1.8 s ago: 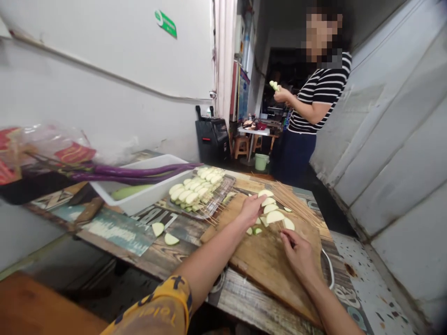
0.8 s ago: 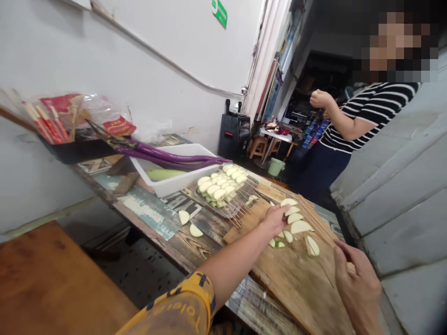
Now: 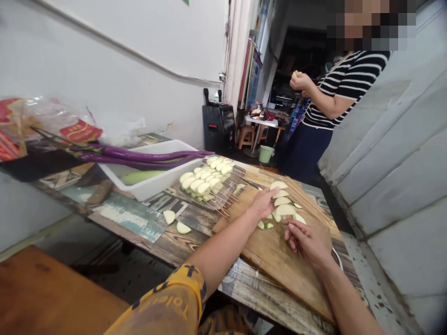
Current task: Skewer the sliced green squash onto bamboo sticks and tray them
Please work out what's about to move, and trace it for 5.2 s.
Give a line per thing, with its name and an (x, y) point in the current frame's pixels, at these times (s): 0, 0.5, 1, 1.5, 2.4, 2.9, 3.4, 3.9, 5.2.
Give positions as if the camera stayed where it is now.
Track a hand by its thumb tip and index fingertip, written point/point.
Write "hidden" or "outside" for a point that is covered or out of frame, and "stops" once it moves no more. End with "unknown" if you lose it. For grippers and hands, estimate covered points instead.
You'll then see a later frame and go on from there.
left hand: (280, 188)/(283, 189) (280, 187)/(285, 191) (278, 188)/(282, 191) (275, 188)/(280, 190) (286, 198)/(289, 199) (284, 194)/(290, 198) (297, 204)/(300, 210) (295, 203)/(297, 206) (285, 197)/(296, 202)
right hand: (288, 224)/(282, 224) (293, 223)/(284, 225) (293, 225)/(285, 226) (291, 224)/(284, 225) (293, 226)/(286, 225) (295, 223)/(286, 224) (296, 221)/(288, 221) (297, 222)/(291, 223) (298, 222)/(291, 224)

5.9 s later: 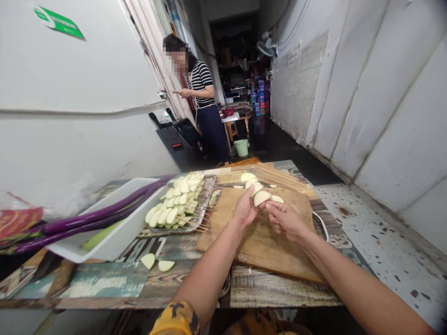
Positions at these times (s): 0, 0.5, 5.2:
left hand: (254, 185)/(263, 186) (247, 182)/(255, 183) (284, 215)/(284, 202)
right hand: (264, 205)/(262, 207) (264, 206)/(262, 207) (281, 190)/(279, 185)

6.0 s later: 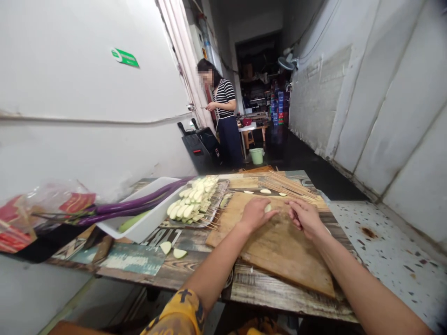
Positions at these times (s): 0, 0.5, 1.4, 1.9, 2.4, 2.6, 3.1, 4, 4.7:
thin bamboo stick: (282, 207) (278, 211) (285, 218) (275, 211) (265, 206) (265, 204) (257, 207) stops
half-moon squash slice: (268, 207) (272, 206) (279, 210) (277, 214) (270, 214) stops
half-moon squash slice: hidden hidden hidden (247, 197) (250, 194) (251, 190) (242, 188) stops
left hand: (279, 213)/(272, 205) (278, 211)/(269, 203) (265, 196)/(261, 196) (239, 181)/(250, 189) (245, 188)/(250, 187) (250, 191)/(249, 186) (238, 187)/(239, 186) (241, 189)/(241, 188) (240, 186)/(244, 187)
right hand: (288, 202)/(286, 202) (279, 205)/(280, 212) (279, 207)/(280, 217) (285, 207)/(279, 203) (278, 217)/(271, 207) (277, 215)/(271, 208) (272, 221)/(265, 216) (273, 221)/(265, 217) (268, 220)/(263, 223)

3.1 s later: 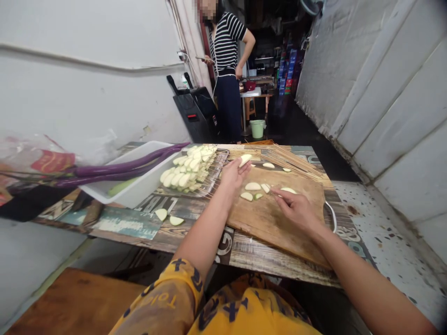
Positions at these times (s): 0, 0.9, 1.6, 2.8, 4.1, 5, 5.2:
thin bamboo stick: (262, 181) (263, 181) (263, 183) (268, 186) (287, 186) (264, 184) (264, 183)
half-moon squash slice: (245, 160) (247, 162) (248, 163) (255, 168) (285, 179) (272, 190) (272, 190)
half-moon squash slice: (253, 186) (253, 186) (253, 186) (253, 186) (253, 186) (245, 163) (245, 163)
left hand: (241, 159)/(241, 158) (244, 161)/(244, 159) (243, 157)/(248, 159) (253, 163)/(255, 164) (257, 192)/(255, 184) (242, 161)/(244, 160) (243, 161)/(244, 160)
right hand: (277, 197)/(269, 191) (278, 197)/(269, 192) (274, 195)/(266, 198) (275, 195)/(272, 199) (285, 184)/(281, 188) (275, 197)/(271, 202) (275, 197)/(271, 203)

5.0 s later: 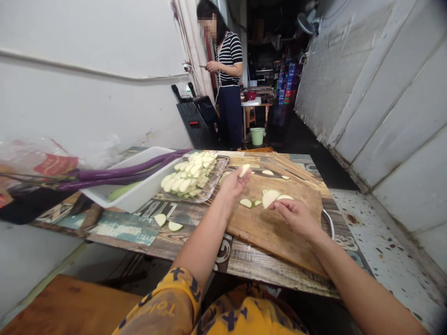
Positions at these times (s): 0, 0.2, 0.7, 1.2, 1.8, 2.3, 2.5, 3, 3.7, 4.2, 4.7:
thin bamboo stick: (263, 191) (262, 190) (263, 190) (265, 190) (263, 190) (270, 189) (276, 190) (299, 167) (265, 190) stops
half-moon squash slice: (286, 197) (286, 197) (286, 197) (286, 197) (286, 197) (286, 197) (286, 197) (286, 197) (245, 172) stops
half-moon squash slice: (270, 197) (270, 197) (271, 197) (271, 196) (269, 198) (273, 194) (277, 191) (302, 176) (273, 196) stops
half-moon squash slice: (244, 170) (245, 170) (248, 170) (253, 173) (251, 174) (264, 179) (271, 181) (301, 167) (265, 190) stops
left hand: (242, 168)/(243, 166) (242, 168)/(243, 166) (245, 168)/(246, 167) (251, 170)/(252, 169) (248, 170)/(249, 169) (263, 175)/(265, 176) (268, 175)/(273, 178) (288, 204)/(290, 197) (245, 169)/(244, 167) stops
right hand: (273, 204)/(269, 209) (273, 204)/(269, 210) (274, 202)/(270, 208) (273, 202)/(270, 207) (271, 203)/(269, 208) (274, 200)/(271, 205) (280, 195)/(278, 200) (302, 183)/(298, 187) (276, 203)/(273, 209) stops

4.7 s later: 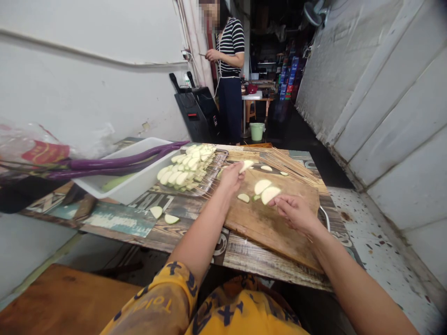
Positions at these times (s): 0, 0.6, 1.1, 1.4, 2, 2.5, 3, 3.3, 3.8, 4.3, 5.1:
thin bamboo stick: (263, 186) (264, 187) (263, 188) (262, 188) (265, 187) (274, 178) (269, 178) (273, 180) (267, 183) (263, 187) (294, 170)
half-moon squash slice: (247, 166) (252, 168) (251, 168) (250, 170) (258, 173) (269, 163) (263, 164) (266, 163) (259, 165) (255, 169) (298, 159)
half-moon squash slice: (270, 195) (270, 194) (268, 193) (267, 195) (269, 193) (277, 183) (274, 183) (279, 187) (271, 189) (267, 192) (295, 177)
half-moon squash slice: (262, 186) (263, 186) (261, 185) (260, 187) (262, 184) (275, 173) (267, 173) (270, 172) (266, 174) (261, 184) (294, 168)
left hand: (245, 163)/(243, 164) (252, 164)/(249, 166) (249, 162)/(250, 164) (249, 166)/(250, 165) (257, 167)/(258, 170) (270, 169)/(276, 173) (274, 175)/(275, 177) (279, 180)/(277, 182) (266, 168)/(270, 170) (250, 160)/(257, 163) (245, 173)/(247, 168)
right hand: (273, 200)/(270, 205) (272, 198)/(270, 204) (270, 199)/(267, 205) (269, 200)/(266, 206) (270, 198)/(268, 203) (278, 190)/(274, 196) (275, 196)/(271, 200) (277, 193)/(273, 199) (273, 196)/(269, 202) (271, 198)/(267, 205) (296, 183)/(290, 186)

